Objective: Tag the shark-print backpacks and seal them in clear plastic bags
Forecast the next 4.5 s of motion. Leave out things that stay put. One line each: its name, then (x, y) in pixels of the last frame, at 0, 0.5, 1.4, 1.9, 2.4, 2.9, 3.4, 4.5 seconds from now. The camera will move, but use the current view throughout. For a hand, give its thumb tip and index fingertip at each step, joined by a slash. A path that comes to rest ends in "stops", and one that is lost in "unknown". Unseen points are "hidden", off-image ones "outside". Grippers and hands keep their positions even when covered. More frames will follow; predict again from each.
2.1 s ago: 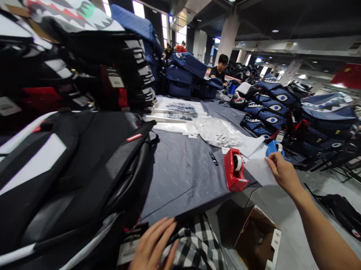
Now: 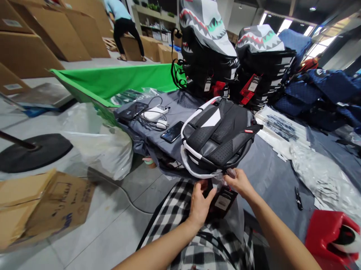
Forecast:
white wrapping sheet: (232, 206) (237, 205) (239, 204) (221, 195) (223, 191) (223, 198) (219, 208) (226, 190)
left hand: (215, 188)/(210, 182) (221, 177)/(217, 175) (221, 173)/(217, 171) (220, 176)/(217, 176) unknown
right hand: (225, 177)/(227, 179) (223, 173)/(227, 179) (231, 168)/(233, 174) (219, 179)/(218, 178) (224, 173)/(224, 175) (225, 170)/(226, 172) (225, 171)/(224, 177) (226, 171)/(227, 177)

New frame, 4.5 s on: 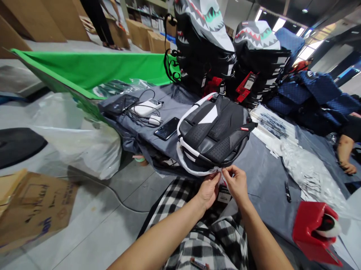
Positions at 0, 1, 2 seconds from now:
white wrapping sheet: (223, 187) (225, 197) (224, 195)
red and black hang tag: (223, 197) (223, 190) (224, 190)
left hand: (222, 172)/(221, 169) (228, 177)/(219, 173) (227, 176)/(221, 172)
right hand: (223, 169)/(223, 175) (347, 246)/(337, 255) (237, 184)/(238, 190)

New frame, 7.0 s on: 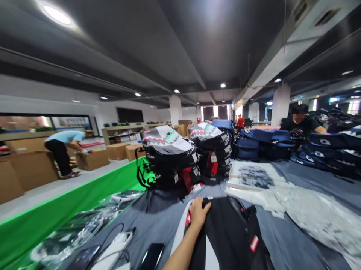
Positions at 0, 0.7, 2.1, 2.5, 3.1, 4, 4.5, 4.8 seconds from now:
black and white backpack: (223, 236) (221, 231) (216, 212) (218, 211) (211, 200) (217, 211) (214, 206) (212, 207)
left hand: (209, 198)/(205, 199) (242, 210)/(247, 205) (258, 192)/(261, 194) unknown

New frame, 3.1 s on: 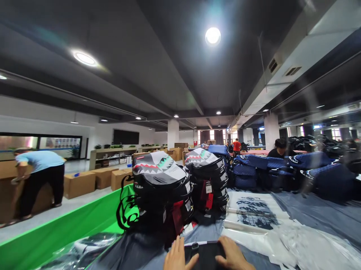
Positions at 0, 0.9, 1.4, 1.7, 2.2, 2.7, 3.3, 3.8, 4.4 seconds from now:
black and white backpack: (206, 258) outside (209, 269) outside outside outside outside outside outside
right hand: (221, 263)/(217, 246) (225, 242)/(225, 246) (223, 245)/(223, 247) (219, 249)/(220, 245) outside outside/(214, 269) (224, 244)/(225, 241) outside/(220, 257) outside/(226, 268)

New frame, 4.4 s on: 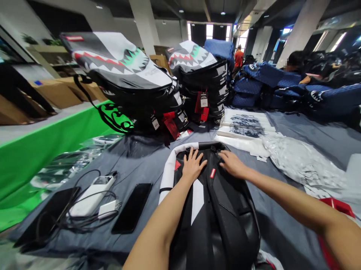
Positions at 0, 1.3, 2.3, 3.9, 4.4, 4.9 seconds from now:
black and white backpack: (212, 206) (205, 197) (212, 192) (212, 182) stops
clear plastic bag: hidden hidden hidden (245, 129) (234, 133) (208, 137)
left hand: (206, 160)/(203, 153) (209, 198)/(208, 178) (226, 178)/(224, 163) (250, 142)/(230, 135) (198, 129)/(198, 130) (171, 132)/(174, 140)
right hand: (220, 165)/(216, 156) (207, 241)/(210, 236) (235, 163)/(229, 157) (252, 115)/(249, 121) (267, 136)/(262, 134) (236, 139)/(240, 142)

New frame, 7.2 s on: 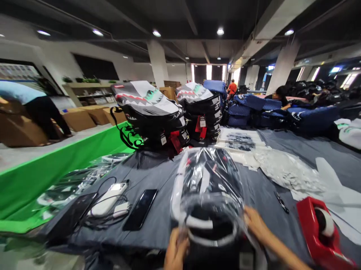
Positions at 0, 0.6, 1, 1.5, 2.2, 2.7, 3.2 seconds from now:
white wrapping sheet: (257, 255) (241, 246) (254, 267) (247, 247) (242, 211) hidden hidden
red and black hang tag: (246, 259) (231, 245) (240, 254) (246, 250) (236, 215) hidden hidden
clear plastic bag: (209, 194) (204, 193) (204, 193) (204, 193) (208, 189) (217, 182) (213, 197)
left hand: (186, 229)/(186, 220) (231, 231)/(226, 228) (238, 233)/(230, 234) (240, 240)/(243, 233) (236, 215)/(243, 208) (250, 177)/(248, 174) (230, 250)/(240, 244)
right hand: (241, 206)/(238, 209) (242, 233)/(244, 221) (248, 244)/(247, 251) (252, 254)/(250, 248) (245, 191)/(240, 185) (256, 212)/(250, 200) (271, 238)/(272, 242)

